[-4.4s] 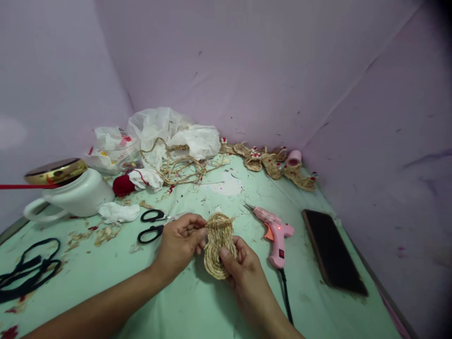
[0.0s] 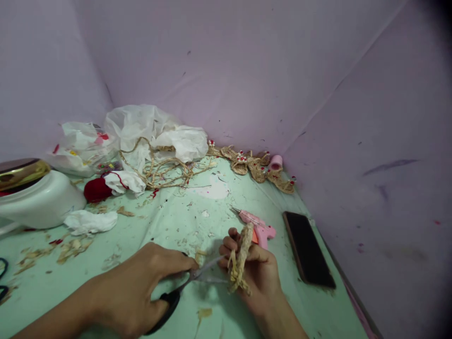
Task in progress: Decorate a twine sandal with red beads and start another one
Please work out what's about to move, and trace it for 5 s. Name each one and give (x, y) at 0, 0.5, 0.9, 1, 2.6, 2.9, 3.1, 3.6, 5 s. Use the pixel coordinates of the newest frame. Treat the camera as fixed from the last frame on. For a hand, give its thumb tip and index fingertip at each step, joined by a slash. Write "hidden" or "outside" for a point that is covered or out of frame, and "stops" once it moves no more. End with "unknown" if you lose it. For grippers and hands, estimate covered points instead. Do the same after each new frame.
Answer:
woven twine sandal: (241, 257) (229, 267) (228, 267) (230, 267) (209, 266) (205, 269) (205, 269) (205, 271) (214, 259)
right hand: (244, 259)/(237, 235) (230, 267)/(220, 245) (231, 267)/(221, 247) (232, 265)/(223, 245) (223, 261)/(212, 260) (222, 266)/(208, 267) (220, 267)/(207, 269) (217, 270)/(209, 269) (217, 246)/(220, 241)

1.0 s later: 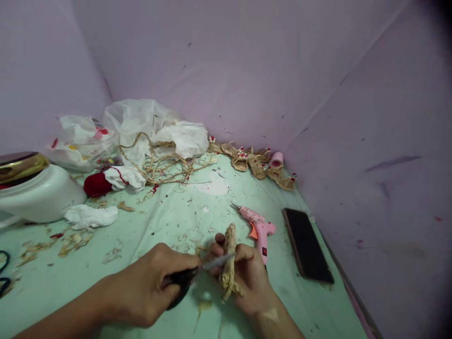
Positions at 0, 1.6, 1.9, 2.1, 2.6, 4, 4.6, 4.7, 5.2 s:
woven twine sandal: (230, 261) (209, 260) (205, 263) (205, 263) (205, 264) (214, 254) (201, 257) stops
black-handled scissors: hidden (182, 270) (182, 275) (183, 275) (181, 276) hidden (154, 209) stops
right hand: (232, 259)/(223, 240) (223, 255)/(212, 254) (222, 260)/(208, 261) (220, 262)/(207, 262) (217, 264)/(209, 263) (217, 240)/(220, 236) (207, 250)/(210, 233) (209, 252)/(211, 232) (213, 249)/(210, 236)

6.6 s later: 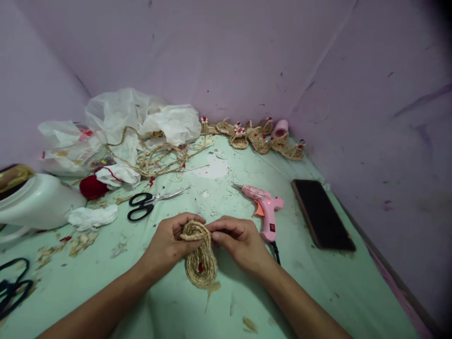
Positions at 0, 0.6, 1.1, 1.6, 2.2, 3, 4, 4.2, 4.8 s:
left hand: (205, 240)/(202, 230) (204, 237)/(199, 235) (204, 233)/(201, 235) (203, 242)/(202, 211) (189, 238)/(192, 235) (188, 241)/(192, 240) (192, 234)/(185, 232) (191, 234)/(184, 232) (186, 231)/(182, 229)
right hand: (211, 235)/(202, 229) (213, 235)/(205, 245) (216, 234)/(205, 239) (211, 242)/(207, 219) (216, 240)/(210, 233) (214, 240)/(211, 229) (211, 238)/(217, 232) (211, 237)/(216, 224) (213, 237)/(208, 224)

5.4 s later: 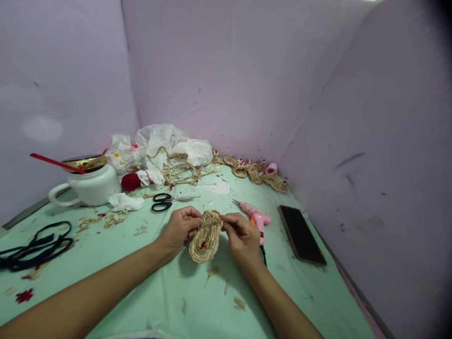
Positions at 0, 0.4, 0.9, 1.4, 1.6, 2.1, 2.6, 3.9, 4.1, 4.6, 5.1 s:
left hand: (206, 219)/(199, 220) (205, 221)/(200, 221) (203, 221)/(201, 222) (203, 214)/(200, 222) (202, 215)/(200, 220) (210, 229)/(208, 220) (214, 235)/(210, 225) (209, 230)/(209, 210) (203, 225)/(206, 219) (201, 227)/(204, 226) (206, 223)/(206, 220)
right hand: (223, 224)/(219, 220) (224, 221)/(223, 221) (218, 223)/(218, 217) (218, 221)/(218, 220) (219, 220)/(220, 219) (217, 223)/(213, 221) (216, 225)/(215, 228) (216, 228)/(217, 220) (217, 228)/(217, 220) (216, 230)/(217, 224) (218, 227)/(221, 218)

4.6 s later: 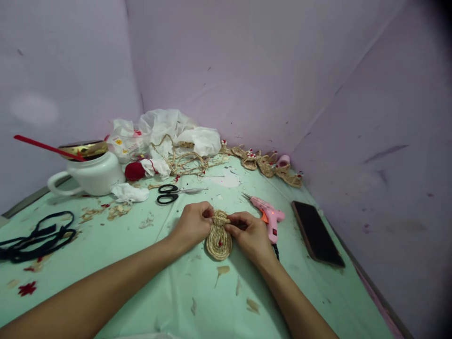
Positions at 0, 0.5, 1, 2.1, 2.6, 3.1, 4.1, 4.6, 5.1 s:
woven twine sandal: (219, 235) (221, 231) (222, 221) (230, 205) (226, 196) (225, 200) (219, 220) stops
pink hot glue gun: (269, 214) (269, 214) (269, 214) (269, 214) (269, 214) (269, 214) (269, 214) (269, 213) (285, 218)
left hand: (210, 222)/(213, 221) (215, 219)/(215, 215) (215, 212)/(210, 207) (225, 220)/(225, 212) (219, 208)/(222, 200) (220, 209)/(223, 204) (217, 210)/(210, 206) stops
right hand: (226, 226)/(226, 220) (228, 223)/(231, 213) (230, 220)/(232, 209) (240, 221)/(238, 206) (223, 227)/(222, 204) (229, 227)/(224, 220) (244, 213)/(239, 211) (264, 221)/(275, 236) (279, 227)/(276, 222)

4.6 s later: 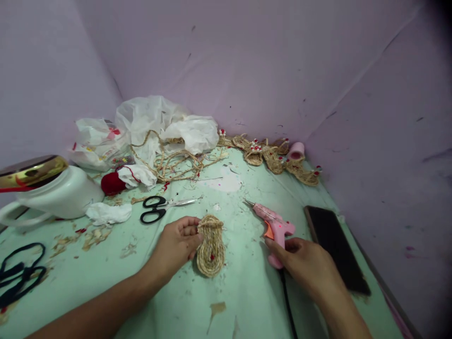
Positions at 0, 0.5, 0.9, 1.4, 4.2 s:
pink hot glue gun: (276, 226) (296, 236) (290, 244) (289, 244) (281, 263)
left hand: (207, 235)/(203, 227) (206, 233)/(202, 226) (209, 237)/(204, 235) (204, 232)/(200, 233) (211, 245)/(203, 239)
right hand: (269, 241)/(282, 260) (288, 257)/(284, 242) (288, 264)/(278, 260) (290, 265)/(277, 254) (280, 284)/(272, 268)

